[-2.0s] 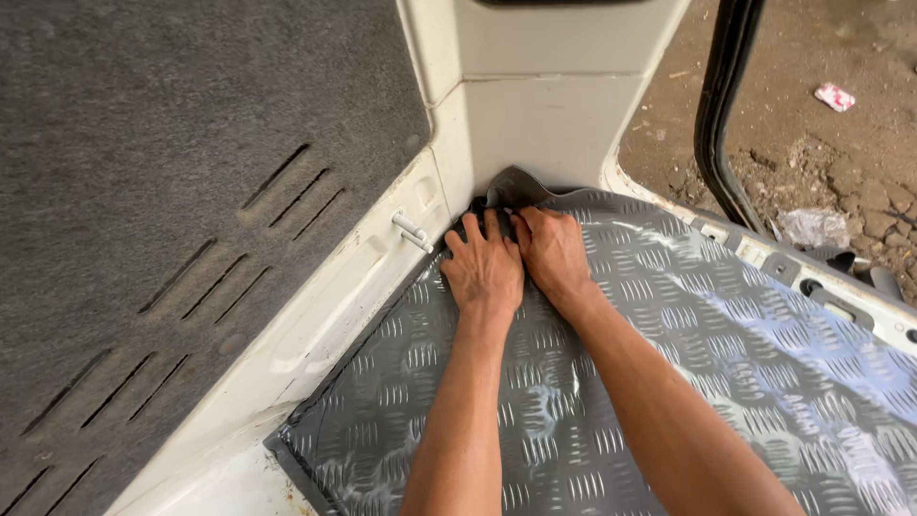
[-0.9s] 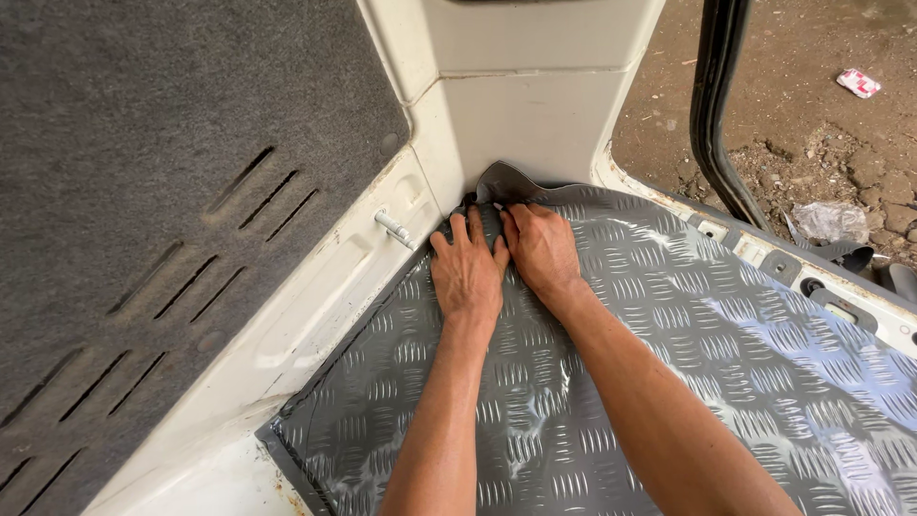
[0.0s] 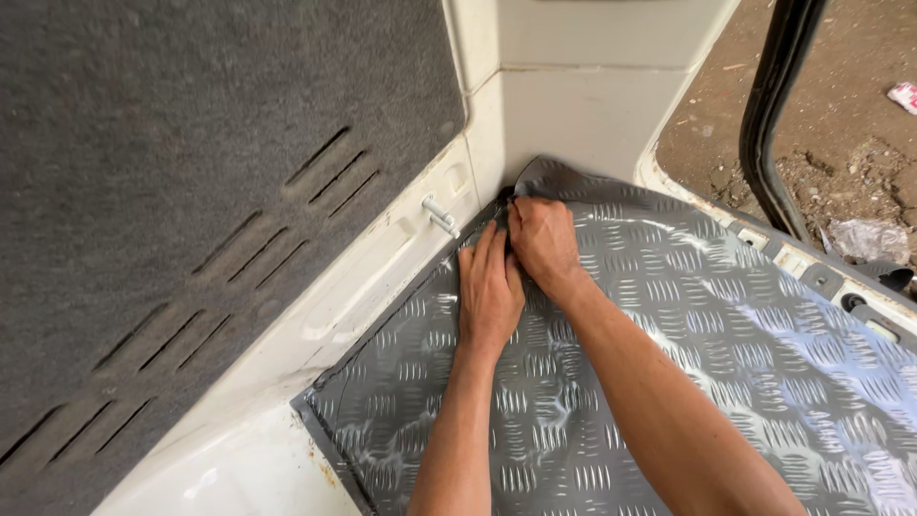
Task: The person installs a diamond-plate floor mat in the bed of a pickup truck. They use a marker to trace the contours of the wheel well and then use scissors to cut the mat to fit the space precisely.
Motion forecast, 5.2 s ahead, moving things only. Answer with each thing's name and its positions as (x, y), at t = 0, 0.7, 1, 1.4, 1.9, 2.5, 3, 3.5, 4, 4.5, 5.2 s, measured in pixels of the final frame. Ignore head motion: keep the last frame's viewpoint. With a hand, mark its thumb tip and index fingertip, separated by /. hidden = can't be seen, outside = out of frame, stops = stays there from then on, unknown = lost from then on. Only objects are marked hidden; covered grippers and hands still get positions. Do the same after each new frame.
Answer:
black marker pen with white tip: (513, 206) (497, 223) (588, 213) (626, 223) (619, 218) (627, 216) (674, 227) (700, 231) (666, 233) (700, 233) (688, 218)
left hand: (513, 262)/(501, 229) (489, 265)/(491, 253) (509, 261)/(512, 243) (560, 260)/(572, 223) (587, 255)/(588, 207) (580, 251)/(569, 205) (579, 250)/(572, 205) (578, 251)/(573, 209) (580, 251)/(573, 213) (588, 253)/(571, 206) (401, 403)/(359, 388)
right hand: (514, 206)/(519, 217) (496, 232)/(498, 233) (587, 215)/(593, 213) (630, 224)/(634, 217) (622, 227)/(626, 222) (623, 223)/(633, 234) (668, 226)/(677, 237) (691, 218)/(698, 231) (655, 230)/(665, 246) (689, 215)/(697, 224) (683, 217)/(689, 215)

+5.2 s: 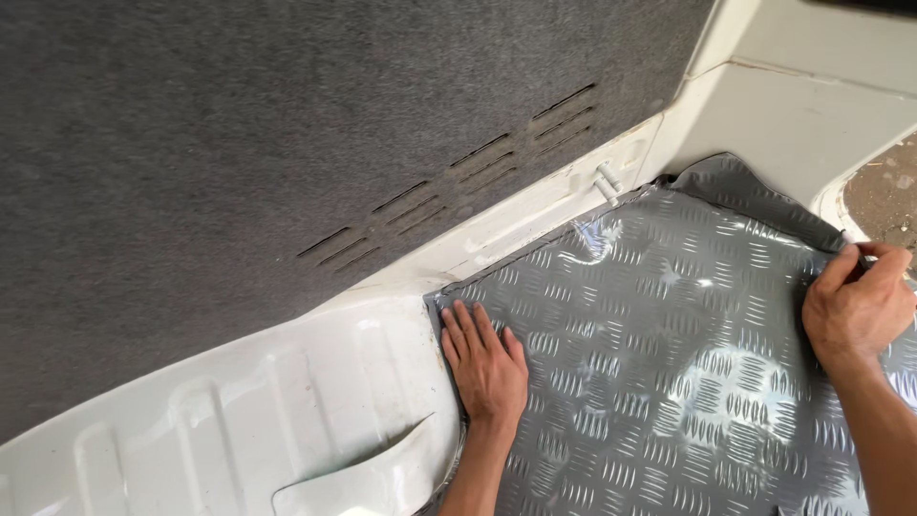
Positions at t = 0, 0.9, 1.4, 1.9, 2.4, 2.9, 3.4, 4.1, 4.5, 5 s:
black marker pen with white tip: (861, 259) (471, 288) (451, 295) (567, 295) (877, 414) (853, 410) (857, 418) (630, 235) (647, 331) (623, 409)
left hand: (506, 332)/(474, 308) (529, 340)/(480, 298) (533, 340)/(482, 302) (509, 330)/(485, 302) (507, 331)/(484, 304) (611, 291)/(585, 245) (623, 312)/(590, 258) (643, 328)/(612, 271) (606, 336)/(589, 303) (512, 504)/(502, 480)
right hand: (855, 257)/(863, 257) (466, 293)/(472, 295) (450, 299)/(454, 296) (569, 305)/(572, 290) (873, 413)/(882, 407) (859, 420)/(872, 410) (860, 425)/(872, 414) (640, 239)/(644, 222) (661, 331)/(659, 320) (641, 426)/(646, 396)

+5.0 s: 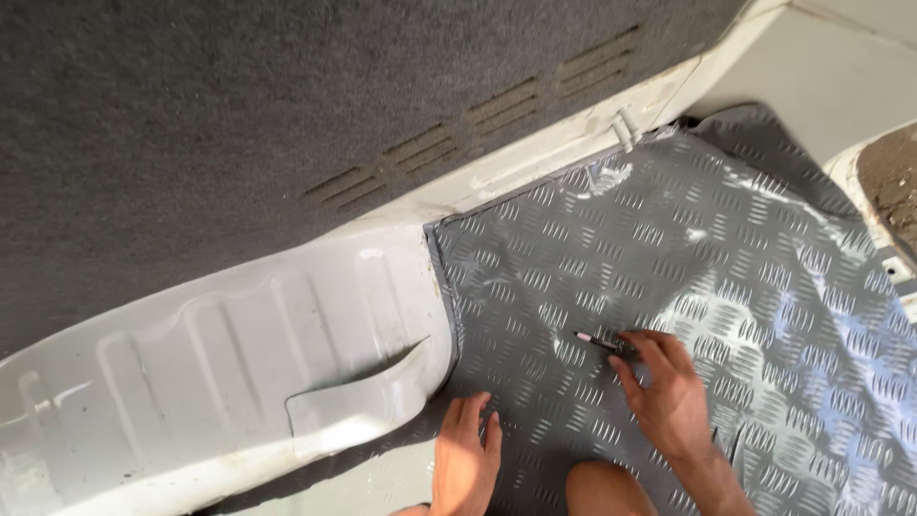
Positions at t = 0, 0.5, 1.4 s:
large metal scissors: (728, 450) (728, 497) (763, 513)
left hand: (492, 415)/(485, 395) (488, 441)/(482, 426) (558, 494)/(553, 474)
right hand: (615, 361)/(625, 335) outside/(730, 515) outside/(773, 507)

